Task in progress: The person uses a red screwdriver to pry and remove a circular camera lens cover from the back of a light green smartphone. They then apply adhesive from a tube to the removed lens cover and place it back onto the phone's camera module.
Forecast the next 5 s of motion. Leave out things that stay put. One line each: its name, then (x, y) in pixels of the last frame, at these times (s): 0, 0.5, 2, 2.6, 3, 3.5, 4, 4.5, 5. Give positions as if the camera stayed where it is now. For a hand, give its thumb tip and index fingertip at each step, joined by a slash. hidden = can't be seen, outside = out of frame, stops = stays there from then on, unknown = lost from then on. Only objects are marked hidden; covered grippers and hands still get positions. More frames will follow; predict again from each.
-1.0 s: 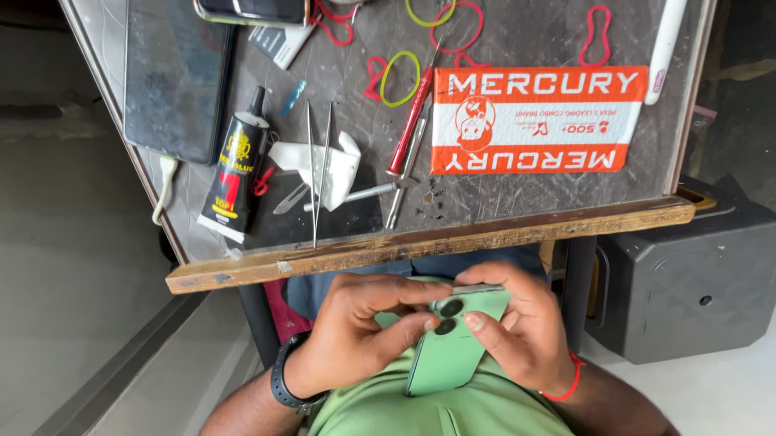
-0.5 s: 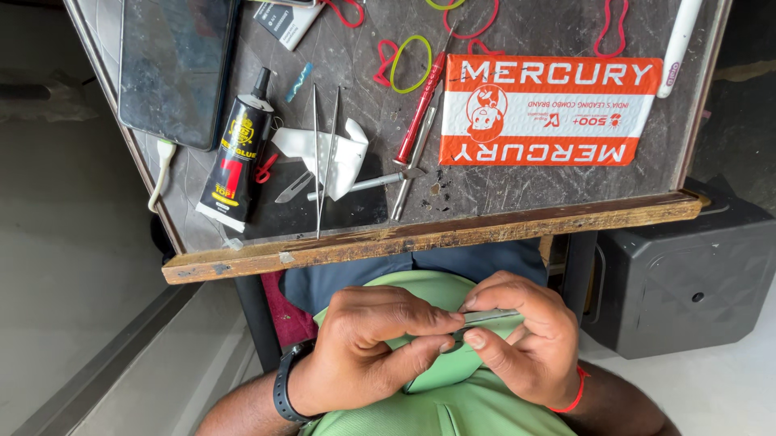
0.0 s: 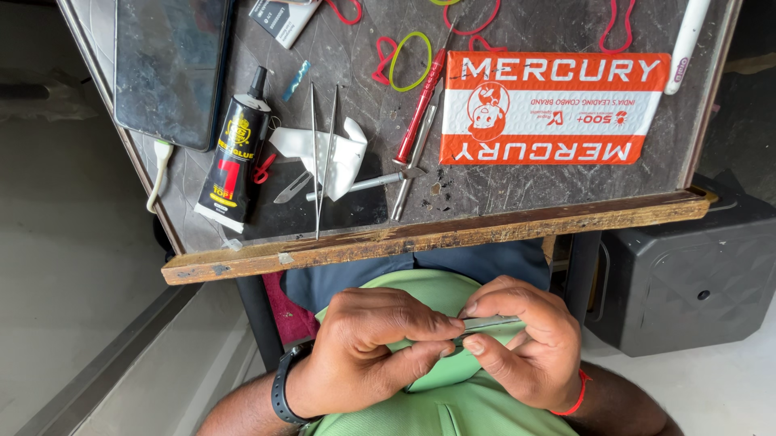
light green smartphone: (470, 333) (469, 335) (451, 346) (451, 338) (453, 347) (468, 347) (559, 342) (588, 311) (538, 217)
yellow-green rubber band: (410, 62) (410, 62) (410, 62) (410, 62) (410, 62) (410, 62) (410, 62) (402, 20) hidden
left hand: (441, 350)/(453, 332) (441, 352)/(452, 332) (424, 328)/(431, 309) (431, 328)/(433, 317) (423, 342)/(437, 308) (448, 344)/(444, 321) (539, 322)/(509, 277) outside (400, 351)/(404, 323)
right hand: (469, 337)/(476, 310) (466, 340)/(473, 310) (451, 332)/(460, 296) (447, 334)/(460, 302) (453, 327)/(464, 298) (490, 329)/(499, 259) (621, 328)/(513, 296) (620, 325)/(598, 277) (540, 221)/(541, 200)

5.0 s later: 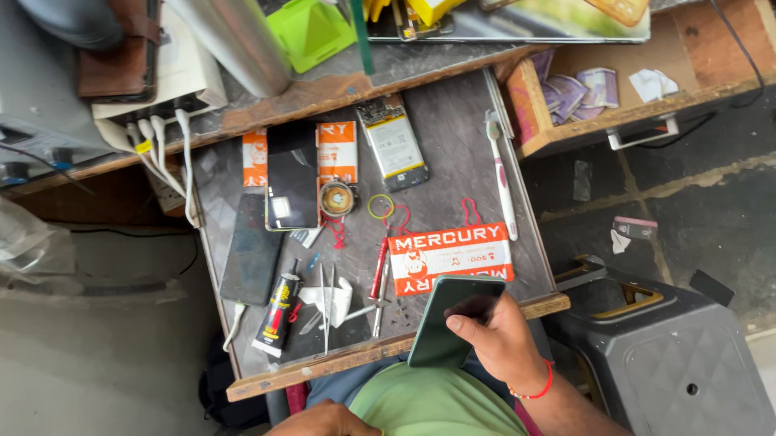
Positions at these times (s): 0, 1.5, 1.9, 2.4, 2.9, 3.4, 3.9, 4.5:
light green smartphone: (453, 321) (424, 251) (423, 251) (423, 252) (415, 275) (417, 274) (424, 269) (427, 275)
yellow-green rubber band: hidden (413, 237) (413, 237) (413, 239) (404, 267) (423, 265) (429, 258) (427, 270)
left hand: (373, 419)/(377, 402) (420, 305)/(413, 278) (421, 299)/(423, 280) (423, 296)/(423, 280) (317, 264)/(307, 268) (304, 297)/(289, 284) (357, 319)/(362, 296) (356, 312)/(363, 299)
right hand: (453, 323)/(454, 310) (453, 253)/(436, 232) (449, 255)/(432, 237) (449, 262)/(433, 241) (454, 259)/(430, 236) (458, 257)/(439, 227) (465, 266)/(448, 229) (461, 285)/(449, 246)

